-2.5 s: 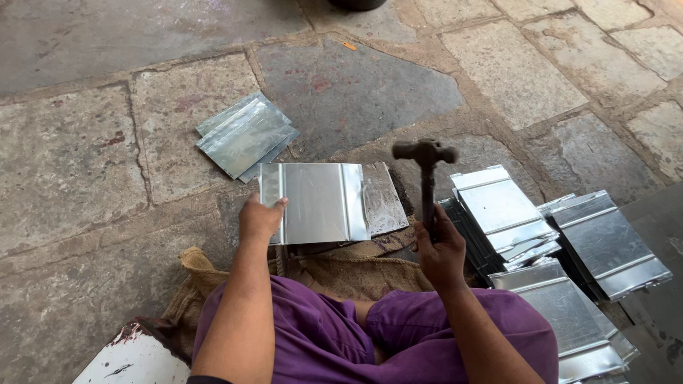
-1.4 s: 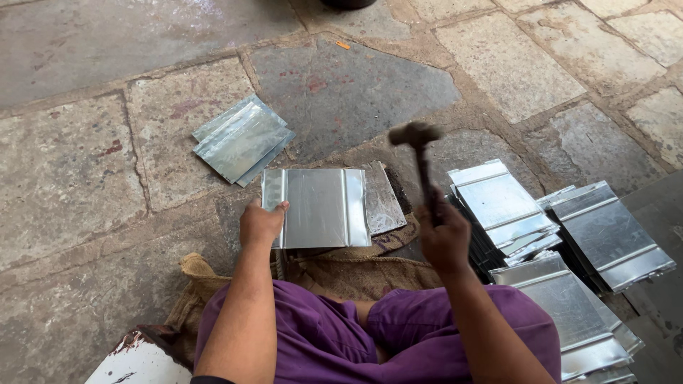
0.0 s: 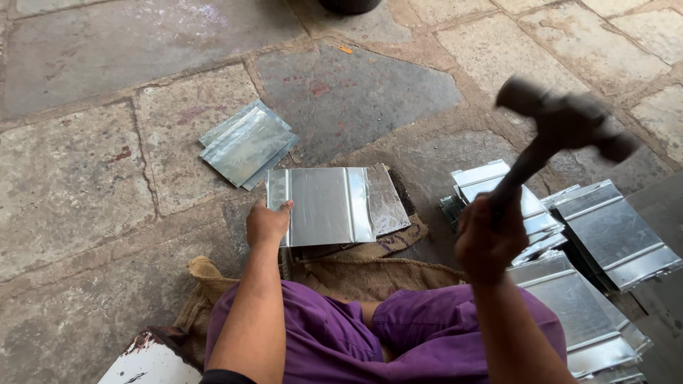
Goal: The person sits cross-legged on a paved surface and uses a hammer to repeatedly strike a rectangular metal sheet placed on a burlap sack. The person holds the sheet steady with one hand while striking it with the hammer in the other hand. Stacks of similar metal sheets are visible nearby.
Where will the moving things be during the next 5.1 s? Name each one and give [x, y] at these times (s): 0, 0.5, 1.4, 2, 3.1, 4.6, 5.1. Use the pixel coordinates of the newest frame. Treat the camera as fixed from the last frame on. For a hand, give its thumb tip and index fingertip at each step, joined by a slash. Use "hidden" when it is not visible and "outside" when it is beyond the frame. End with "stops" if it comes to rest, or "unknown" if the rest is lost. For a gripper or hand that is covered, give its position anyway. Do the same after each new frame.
ball-peen hammer: [539, 151] [534, 143] [428, 199] [470, 198] [551, 177] [405, 193] [401, 196]
right hand: [473, 205]/[484, 185] [496, 191]/[498, 173] [422, 224]/[428, 201] [429, 222]/[435, 200] [486, 211]/[498, 196] [412, 225]/[421, 201] [408, 227]/[417, 205]

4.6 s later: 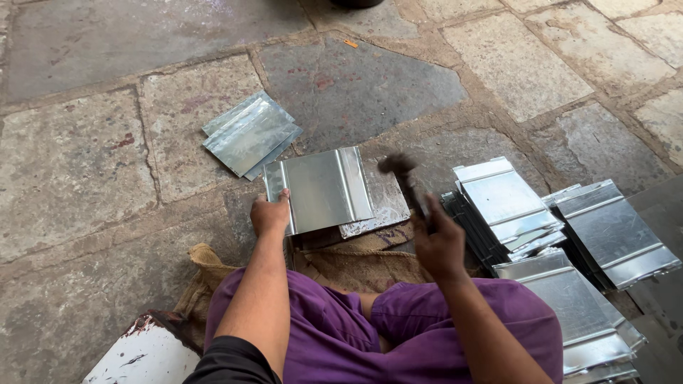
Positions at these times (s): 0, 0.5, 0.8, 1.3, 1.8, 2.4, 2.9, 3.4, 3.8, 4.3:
ball-peen hammer: [409, 187] [405, 189] [400, 202] [389, 210] [447, 191] [404, 202] [405, 204] [431, 204] [412, 200] [468, 199]
ribbed rectangular metal sheet: [317, 190] [316, 189] [317, 189] [311, 183] [317, 185] [320, 185] [315, 176] [342, 192] [341, 190] [320, 185]
left hand: [287, 189]/[273, 205] [285, 190]/[273, 202] [286, 189]/[273, 203] [281, 188]/[270, 203] [293, 186]/[268, 199] [297, 184]/[267, 193] [285, 177]/[275, 184] [271, 190]/[263, 177] [305, 193]/[293, 199] [296, 185]/[267, 185]
right hand: [415, 218]/[425, 194] [411, 221]/[420, 199] [402, 230]/[405, 210] [401, 235]/[404, 215] [427, 208]/[440, 190] [404, 223]/[405, 208] [408, 226]/[414, 216] [425, 217]/[430, 210] [410, 220]/[416, 211] [449, 219]/[454, 207]

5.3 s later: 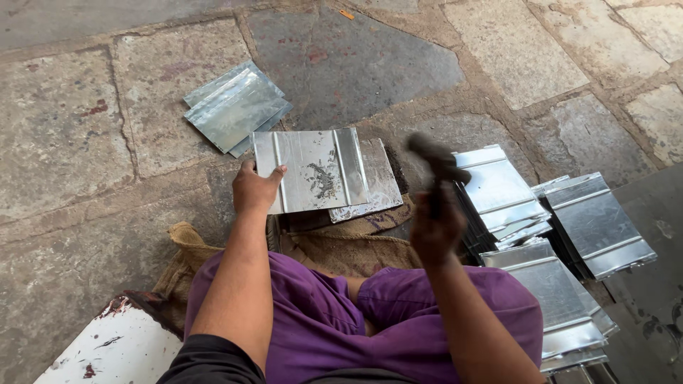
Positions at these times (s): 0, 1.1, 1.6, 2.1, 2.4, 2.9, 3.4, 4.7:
ball-peen hammer: [439, 179] [391, 185] [403, 184] [409, 185] [449, 161] [438, 162] [439, 161] [392, 179]
ribbed rectangular metal sheet: [309, 171] [310, 175] [310, 174] [310, 176] [312, 176] [312, 177] stops
left hand: [285, 168]/[262, 169] [284, 173]/[263, 174] [286, 171]/[264, 173] [284, 172]/[263, 172] [285, 172]/[265, 172] [286, 172]/[264, 172] [286, 174]/[267, 175] [282, 175]/[249, 159]
right hand: [420, 196]/[425, 181] [394, 202]/[398, 190] [396, 203]/[394, 192] [401, 201]/[400, 191] [436, 189]/[442, 171] [427, 190]/[426, 182] [430, 190]/[434, 174] [393, 191]/[399, 172]

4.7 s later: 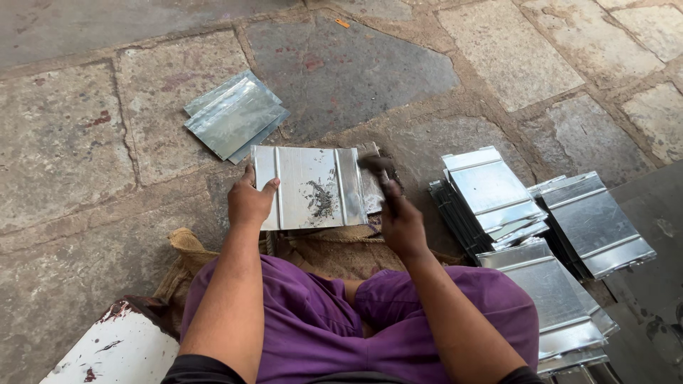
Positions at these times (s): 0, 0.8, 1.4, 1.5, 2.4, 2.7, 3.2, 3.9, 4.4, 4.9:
ball-peen hammer: [385, 182] [436, 156] [427, 163] [393, 176] [380, 189] [386, 190] [599, 206] [397, 156] [410, 161] [429, 158]
ribbed rectangular metal sheet: [308, 188] [311, 191] [311, 193] [311, 194] [314, 195] [318, 196] [328, 200] stops
left hand: [278, 181]/[247, 166] [279, 184]/[250, 169] [281, 185]/[251, 171] [280, 185]/[251, 171] [282, 185]/[256, 177] [285, 184]/[259, 177] [295, 188]/[264, 171] [292, 191]/[263, 175] stops
right hand: [387, 195]/[392, 175] [419, 185]/[425, 168] [413, 187]/[423, 168] [389, 191]/[395, 174] [385, 204]/[393, 189] [386, 207]/[395, 193] [499, 199]/[524, 173] [393, 183]/[394, 164] [400, 190]/[408, 170] [409, 187]/[413, 172]

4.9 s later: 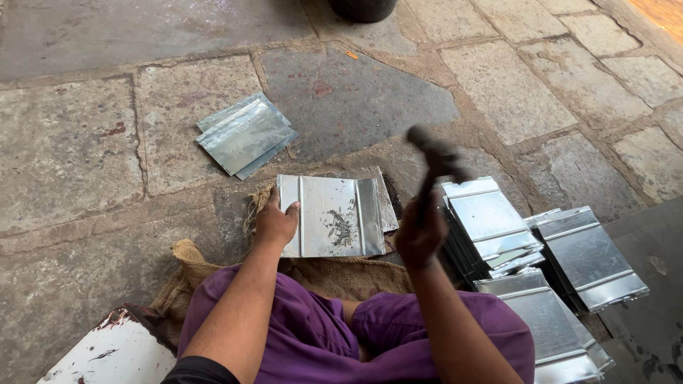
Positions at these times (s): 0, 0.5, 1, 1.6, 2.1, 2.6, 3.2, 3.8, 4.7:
ball-peen hammer: [432, 178] [451, 169] [471, 161] [461, 185] [483, 177] [480, 181] [460, 184] [399, 197] [486, 150]
left hand: [298, 204]/[269, 188] [296, 204]/[269, 187] [297, 202]/[270, 185] [297, 202]/[271, 186] [296, 203]/[272, 195] [296, 203]/[276, 197] [292, 199]/[280, 204] [291, 200]/[279, 205] [291, 195]/[271, 195]
right hand: [412, 205]/[417, 191] [420, 198]/[428, 180] [428, 192]/[434, 177] [428, 206]/[429, 197] [432, 202]/[443, 184] [443, 213]/[456, 193] [431, 204]/[439, 192] [394, 224]/[399, 206] [448, 205]/[454, 186]

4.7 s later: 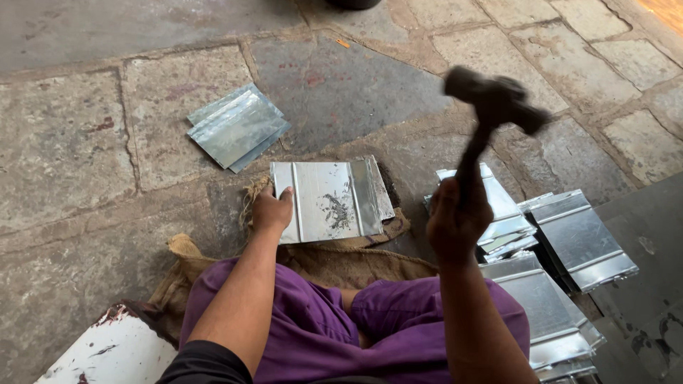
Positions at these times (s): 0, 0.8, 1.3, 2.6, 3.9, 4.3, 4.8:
ball-peen hammer: [482, 132] [369, 196] [409, 187] [395, 161] [424, 149] [376, 194] [405, 191]
left hand: [290, 186]/[269, 187] [291, 186]/[271, 186] [291, 187]/[273, 190] [288, 185]/[282, 195] stops
right hand: [447, 188]/[452, 169] [390, 208]/[390, 199] [392, 220]/[399, 203] [400, 203]/[403, 191] [422, 194]/[429, 175] [381, 223]/[382, 216] [390, 219]/[394, 206]

